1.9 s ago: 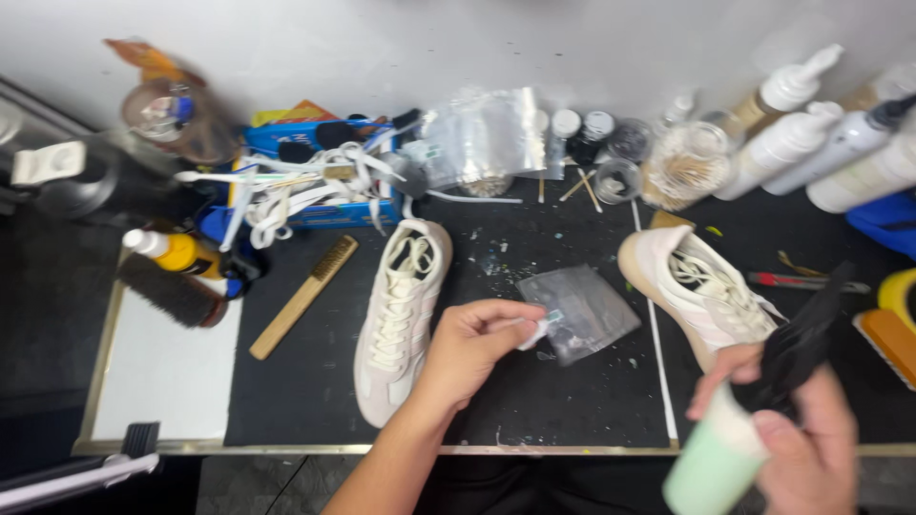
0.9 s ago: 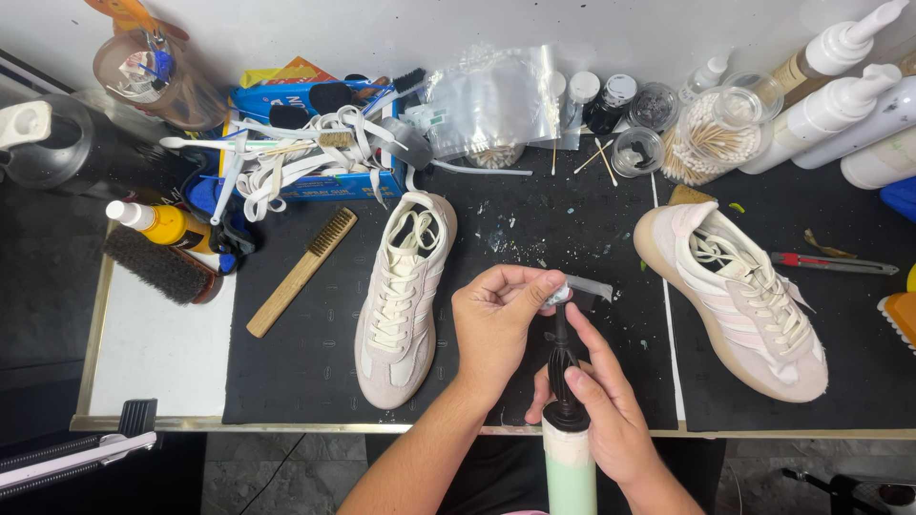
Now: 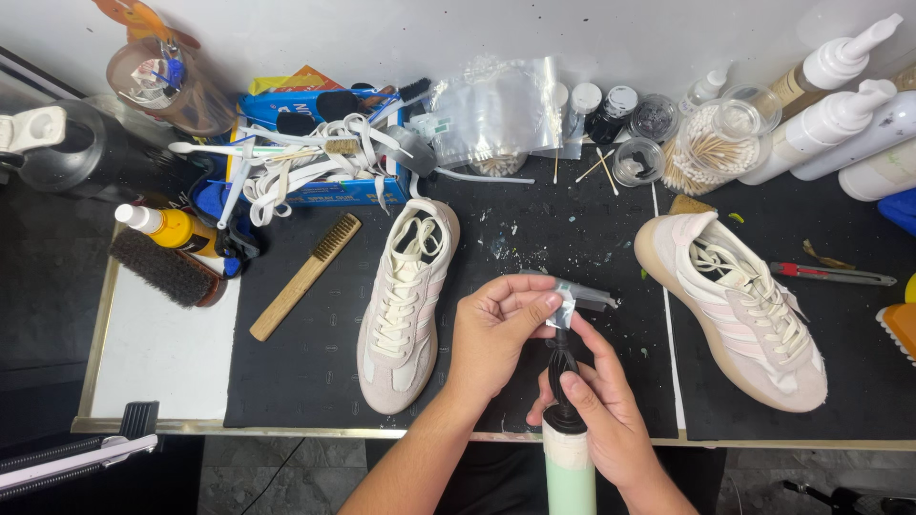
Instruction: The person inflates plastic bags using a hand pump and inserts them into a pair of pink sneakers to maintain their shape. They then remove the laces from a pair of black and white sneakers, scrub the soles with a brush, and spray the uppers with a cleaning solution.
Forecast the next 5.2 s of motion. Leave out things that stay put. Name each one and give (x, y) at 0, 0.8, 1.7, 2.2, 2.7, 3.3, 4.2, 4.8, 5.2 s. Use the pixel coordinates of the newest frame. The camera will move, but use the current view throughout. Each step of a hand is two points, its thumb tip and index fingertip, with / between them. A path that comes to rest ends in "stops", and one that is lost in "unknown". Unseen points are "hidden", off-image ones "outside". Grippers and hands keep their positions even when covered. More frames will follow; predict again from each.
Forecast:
mint green hand pump: (567, 441) (565, 448) (559, 459) (563, 455) (562, 462) (565, 458) (492, 403) (494, 428) (490, 417)
clear inflatable plastic bag: (572, 296) (573, 298) (571, 305) (578, 307) (576, 305) (591, 319) (580, 236) (573, 302) (754, 186)
left hand: (552, 300)/(556, 283) (567, 349)/(561, 294) (554, 344)/(527, 303) (564, 341)/(542, 286) (558, 341)/(534, 287) (567, 364)/(540, 293) (515, 441)/(485, 414) (519, 467)/(511, 456) (495, 477)/(496, 440)
right hand: (568, 376)/(568, 319) (600, 342)/(581, 328) (573, 345)/(568, 347) (586, 328)/(575, 323) (579, 343)/(570, 340) (564, 327)/(535, 318) (533, 259)/(552, 306) (514, 284)/(534, 328) (694, 161)/(701, 235)

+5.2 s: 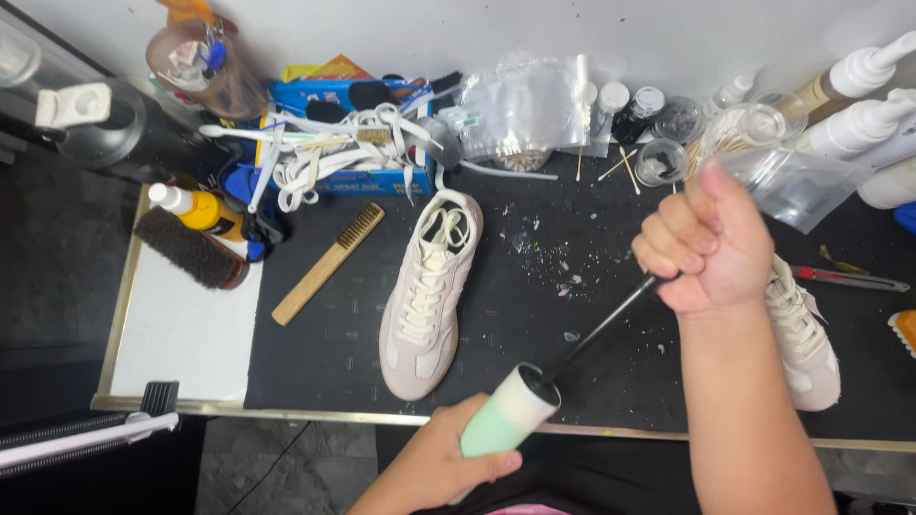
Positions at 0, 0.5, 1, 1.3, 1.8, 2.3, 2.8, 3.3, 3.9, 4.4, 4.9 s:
mint green hand pump: (515, 403) (521, 403) (529, 410) (521, 371) (519, 370) (550, 379) (570, 449) (574, 459) (571, 470) (564, 448) (558, 406)
clear inflatable plastic bag: (787, 186) (739, 187) (863, 191) (691, 262) (676, 228) (674, 173) (590, 278) (597, 282) (601, 301) (575, 283) (694, 210)
left hand: (518, 462)/(516, 427) (522, 473)/(524, 423) (520, 474)/(522, 414) (521, 428)/(521, 373) (524, 419)/(525, 401) (564, 415)/(548, 342) (581, 320)/(582, 326) (586, 335)/(583, 335) (579, 347)/(579, 350) (558, 334)/(556, 315) (559, 447)/(550, 387)
right hand: (728, 160)/(732, 233) (665, 169)/(676, 232) (790, 165)/(801, 253) (622, 227)/(634, 282) (645, 199)/(644, 246) (592, 272)/(576, 277) (613, 345)/(577, 321) (604, 336)/(594, 337) (599, 358)/(594, 359) (589, 357)/(546, 338) (623, 281)/(603, 289)

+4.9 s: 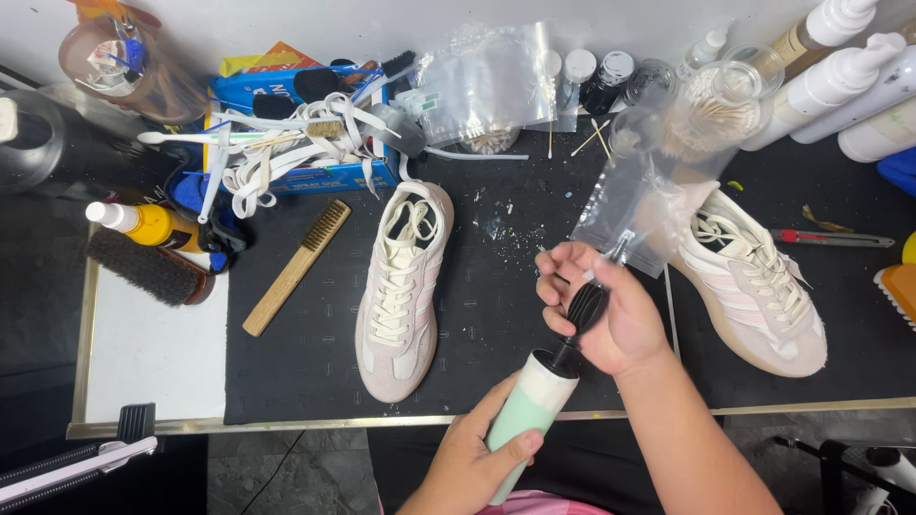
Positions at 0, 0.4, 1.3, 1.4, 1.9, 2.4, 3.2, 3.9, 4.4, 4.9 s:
mint green hand pump: (538, 396) (513, 419) (503, 393) (515, 372) (514, 392) (511, 399) (508, 398) (511, 399) (505, 406) (505, 397)
clear inflatable plastic bag: (661, 179) (653, 193) (743, 114) (642, 160) (680, 186) (708, 157) (586, 229) (598, 217) (654, 168) (579, 219)
left hand: (543, 438)/(533, 375) (519, 477)/(506, 392) (513, 447)/(508, 364) (526, 428)/(513, 353) (518, 449)/(515, 373) (516, 458)/(516, 386) (524, 459)/(521, 394) (531, 459)/(524, 404) (518, 465)/(513, 398) (518, 458)/(507, 386)
right hand: (594, 261)/(574, 271) (620, 191)/(635, 250) (676, 140)/(687, 213) (578, 222)/(592, 272) (610, 217)/(622, 280) (634, 197)/(639, 254) (539, 277)/(545, 316) (621, 228)/(570, 207) (606, 212)/(607, 257) (633, 262)/(570, 213)

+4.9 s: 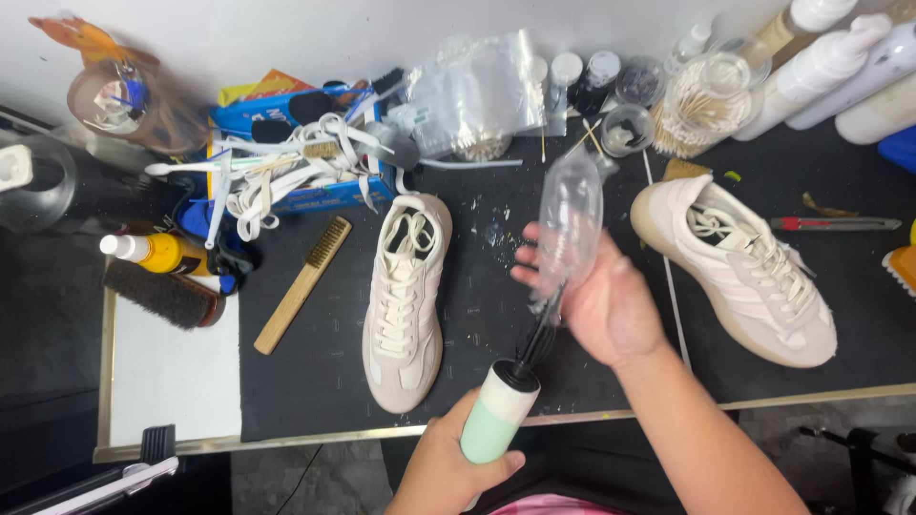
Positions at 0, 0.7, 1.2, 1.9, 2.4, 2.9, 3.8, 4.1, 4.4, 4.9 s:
mint green hand pump: (504, 401) (528, 422) (531, 446) outside outside (880, 194) stops
clear inflatable plastic bag: (570, 222) (589, 243) (784, 185) outside outside (883, 265) (638, 265) (629, 244) (664, 280) (695, 357)
pink sneaker with white tag: (737, 272) (737, 272) (737, 272) (737, 272) (744, 280) (590, 274) (571, 281) (559, 297) (553, 297) (548, 283)
left hand: (521, 461)/(509, 390) (553, 449)/(527, 353) (558, 375)/(565, 361) (771, 257)/(787, 187) (651, 297)/(635, 278) (600, 367)/(569, 350) (580, 332)/(568, 320) (509, 305)/(508, 288) (473, 266)/(466, 238) (584, 313)/(579, 286)
right hand: (624, 263)/(561, 217) (618, 241)/(592, 200) (828, 194)/(755, 160) outside outside (876, 240)/(901, 195) (671, 247)/(600, 236) (658, 226)/(598, 218) (702, 252)/(674, 234) (711, 383)/(661, 306)

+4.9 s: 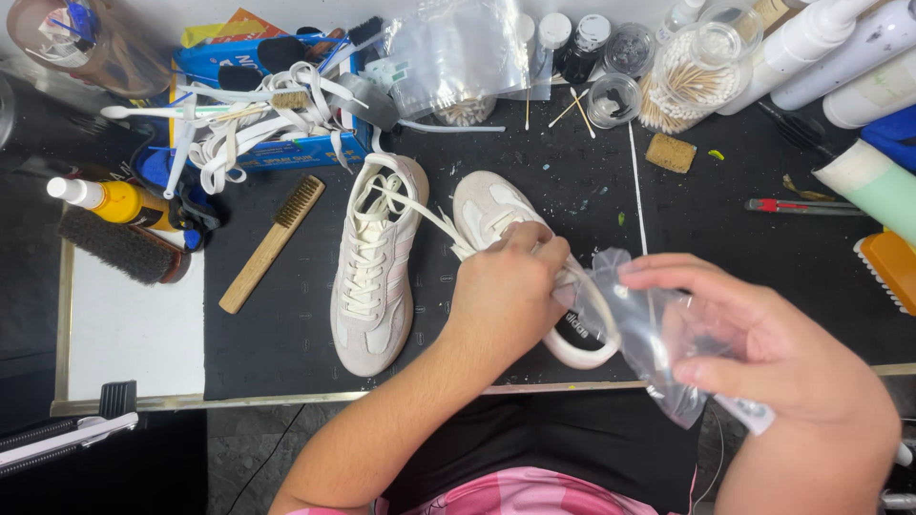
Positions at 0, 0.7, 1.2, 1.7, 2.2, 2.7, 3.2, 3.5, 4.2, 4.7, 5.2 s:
clear inflatable plastic bag: (666, 336) (598, 330) (590, 329) (586, 333) hidden hidden hidden hidden hidden hidden hidden
pink sneaker with white tag: (522, 257) (524, 261) (526, 262) (527, 261) (525, 260) (535, 249) (541, 244) (558, 251) (552, 259) (552, 260) (559, 265)
left hand: (559, 289)/(556, 262) (564, 279)/(545, 266) (562, 278)/(556, 265) (561, 286)/(552, 269) (553, 306)/(554, 272) (578, 284)/(573, 286) (483, 269)/(461, 225) (512, 285)/(452, 195) (521, 308)/(461, 218) (519, 309)/(461, 217) (512, 290)/(491, 239)
right hand: (678, 362)/(635, 285) (594, 334)/(603, 302) (589, 332)/(599, 302) (571, 312)/(579, 247) (569, 294)/(558, 243) (587, 258)/(560, 232) (612, 251)/(625, 224) (584, 257)/(605, 221) (590, 258)/(577, 227) (588, 254)/(572, 214) (592, 320)/(629, 259)

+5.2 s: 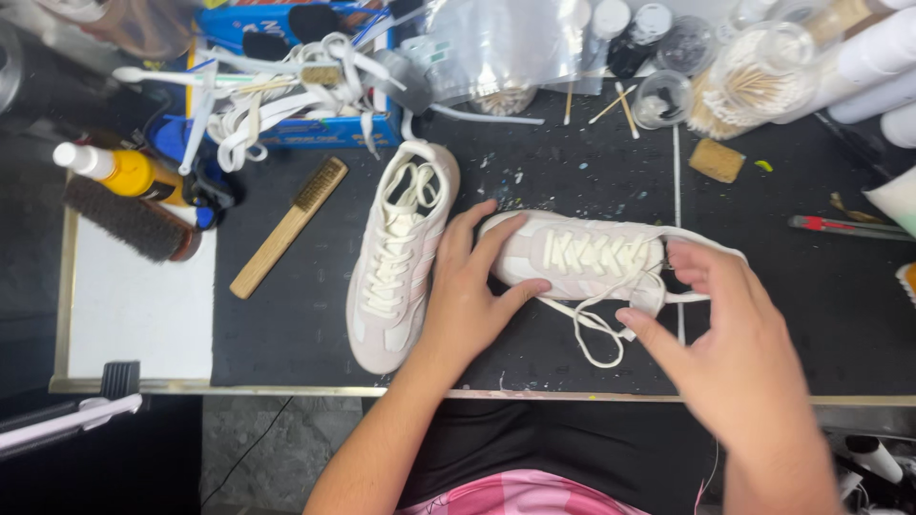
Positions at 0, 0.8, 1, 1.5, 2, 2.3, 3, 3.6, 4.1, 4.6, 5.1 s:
pink sneaker with white tag: (594, 259) (602, 251) (608, 251) (617, 252) (627, 238) (660, 265) (617, 260) (601, 257) (578, 275) (505, 319) (542, 318)
pink sneaker with cream laces: (398, 256) (398, 256) (398, 256) (398, 256) (398, 256) (398, 256) (398, 256) (398, 256) (405, 242) (501, 226) (527, 219)
left hand: (540, 282)/(522, 227) (582, 351)/(583, 329) (556, 356)/(559, 339) (559, 321)/(560, 299) (742, 352)/(797, 317) (709, 220)/(729, 204) (683, 272)/(679, 269) (699, 234)/(687, 200) (426, 316)/(345, 259) (454, 301)/(441, 212) (504, 388)/(493, 281)
right hand: (626, 319)/(671, 256) (596, 354)/(610, 348) (613, 354)/(608, 347) (603, 336)/(615, 285) (718, 329)/(746, 295) (802, 283)/(811, 258) (718, 270)/(727, 254) (723, 274)/(725, 257) (679, 238)/(676, 221) (587, 272)/(605, 204) (608, 244)/(593, 218)

